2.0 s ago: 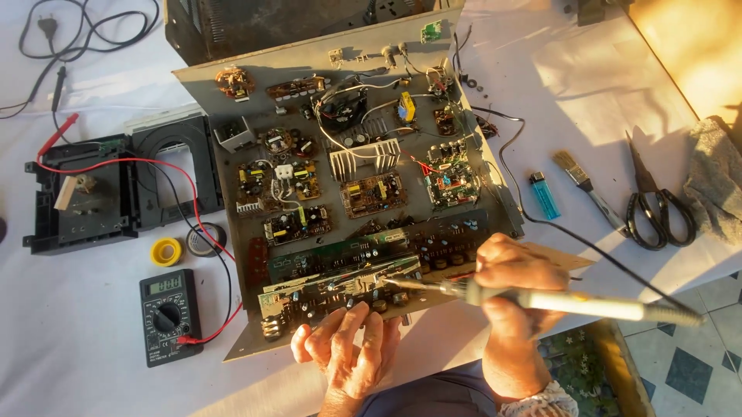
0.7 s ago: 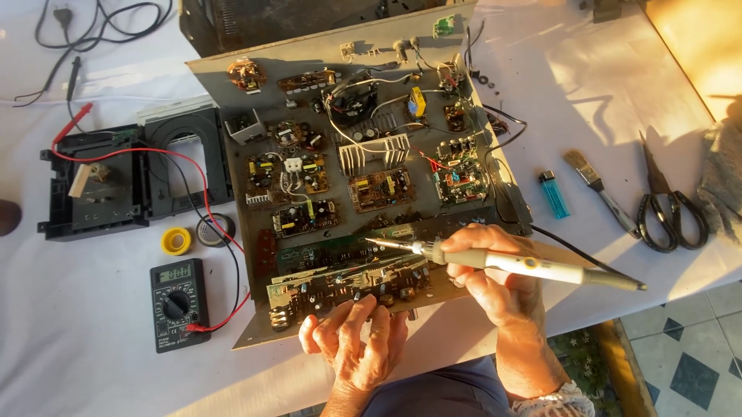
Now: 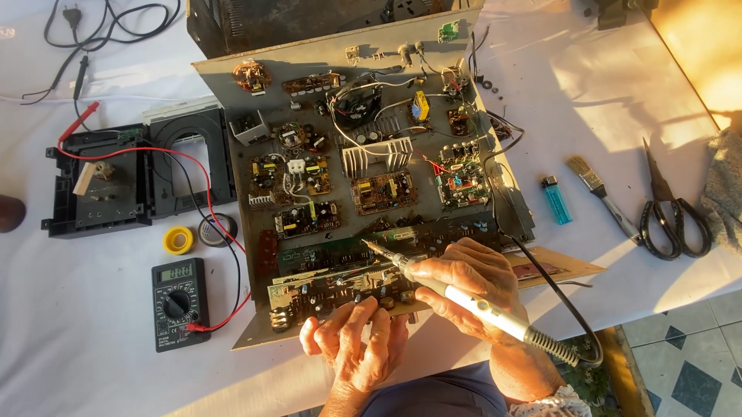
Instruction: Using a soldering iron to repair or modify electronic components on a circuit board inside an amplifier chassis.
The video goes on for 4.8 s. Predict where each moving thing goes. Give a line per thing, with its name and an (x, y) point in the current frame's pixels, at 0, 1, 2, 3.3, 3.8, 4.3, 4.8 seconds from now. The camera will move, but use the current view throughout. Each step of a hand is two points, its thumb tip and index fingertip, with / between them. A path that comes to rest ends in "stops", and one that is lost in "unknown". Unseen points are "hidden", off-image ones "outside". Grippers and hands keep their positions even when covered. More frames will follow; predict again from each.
white corded soldering iron: (470, 302) (518, 321) (506, 273) (509, 278) (517, 281) (511, 279) (512, 277)
right hand: (412, 292)/(416, 267) (474, 314)/(468, 296) (445, 279)/(454, 255) (447, 265)/(453, 259) (455, 269)/(460, 263) (450, 267)/(453, 260) (449, 264)/(456, 259)

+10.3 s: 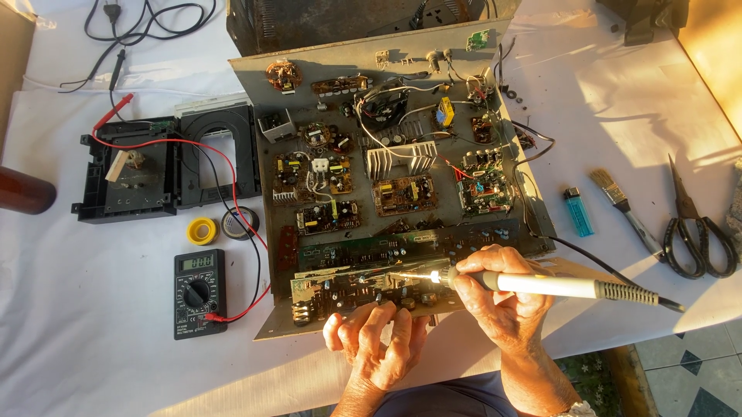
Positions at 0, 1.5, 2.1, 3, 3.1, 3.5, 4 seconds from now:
white corded soldering iron: (525, 284) (532, 289) (577, 269) (560, 256) stops
left hand: (422, 309)/(404, 311) (420, 345)/(430, 333) (428, 336)/(433, 325) stops
right hand: (462, 275)/(467, 267) (469, 282)/(474, 269) (512, 268)/(511, 259) (503, 255)/(503, 255) stops

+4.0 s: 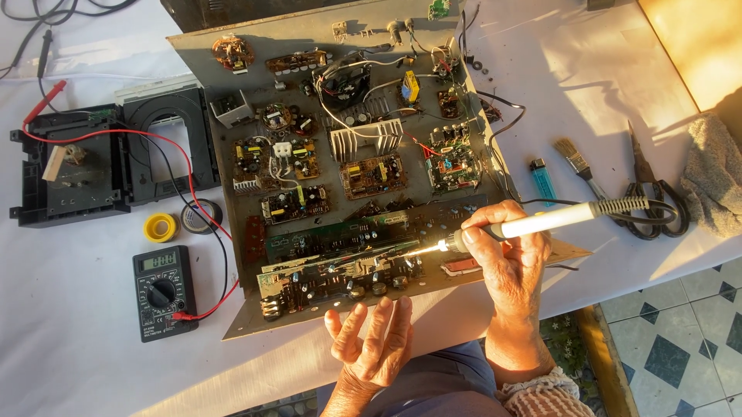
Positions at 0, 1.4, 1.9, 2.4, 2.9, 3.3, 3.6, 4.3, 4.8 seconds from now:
white corded soldering iron: (524, 226) (565, 253) (563, 253) (560, 251) (564, 252) (568, 250) (558, 250) (553, 246) (552, 246)
left hand: (401, 314)/(410, 307) (401, 330)/(405, 311) stops
right hand: (471, 227)/(469, 226) (512, 253)/(510, 251) (507, 253)/(506, 249) (504, 249)/(504, 248) (508, 250)/(506, 249) (513, 252)/(511, 249) (502, 252)/(500, 251) (498, 247)/(495, 247) (498, 245)/(496, 245)

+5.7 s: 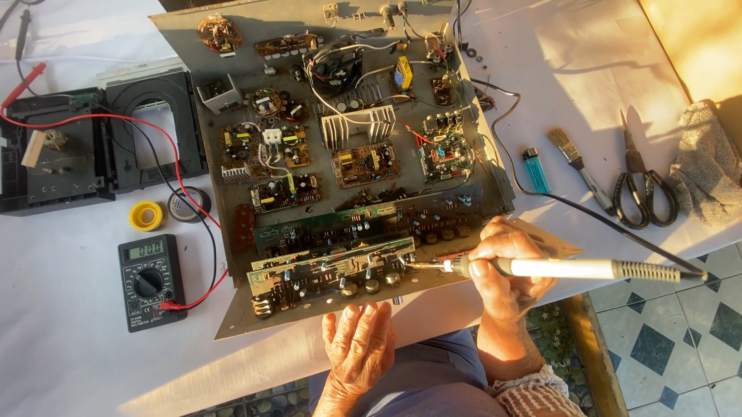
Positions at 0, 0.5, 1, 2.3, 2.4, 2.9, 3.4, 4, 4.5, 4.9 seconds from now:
white corded soldering iron: (540, 269) (531, 292) (531, 287) (496, 257) (495, 254) (473, 229) (449, 213) (437, 207) (444, 211) (441, 216)
right hand: (479, 261)/(478, 254) (472, 276)/(466, 273) (471, 274)/(467, 269) (437, 254)/(442, 260) (438, 256)/(449, 262) (421, 250)/(423, 248) (397, 253)/(413, 228) (396, 251)/(400, 221) (403, 244)/(403, 225) (401, 246)/(402, 227)

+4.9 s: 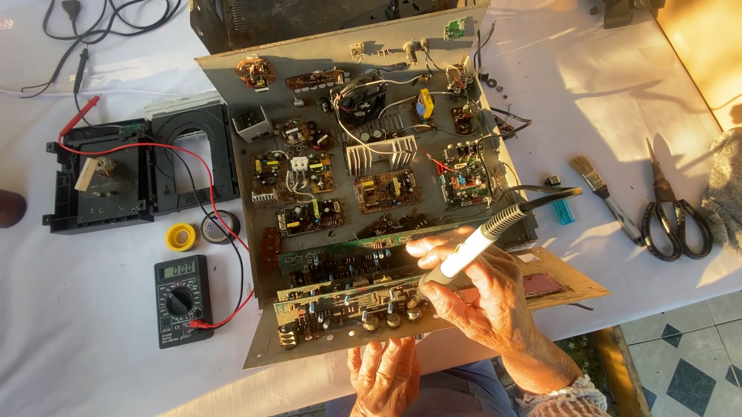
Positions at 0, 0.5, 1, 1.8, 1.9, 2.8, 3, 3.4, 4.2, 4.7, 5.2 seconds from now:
white corded soldering iron: (464, 254) (464, 255) (471, 259) (482, 256) (483, 257) (483, 249) (492, 251) (482, 256) (476, 261) (470, 267) (472, 268)
right hand: (424, 282)/(425, 263) (424, 284)/(426, 265) (430, 282)/(438, 265) (440, 277)/(457, 271) (440, 275)/(456, 271) (441, 269)/(449, 264) (445, 268)/(447, 262) (438, 274)/(454, 268) (431, 279)/(447, 272) (427, 288)/(451, 275) (427, 287)/(448, 278)

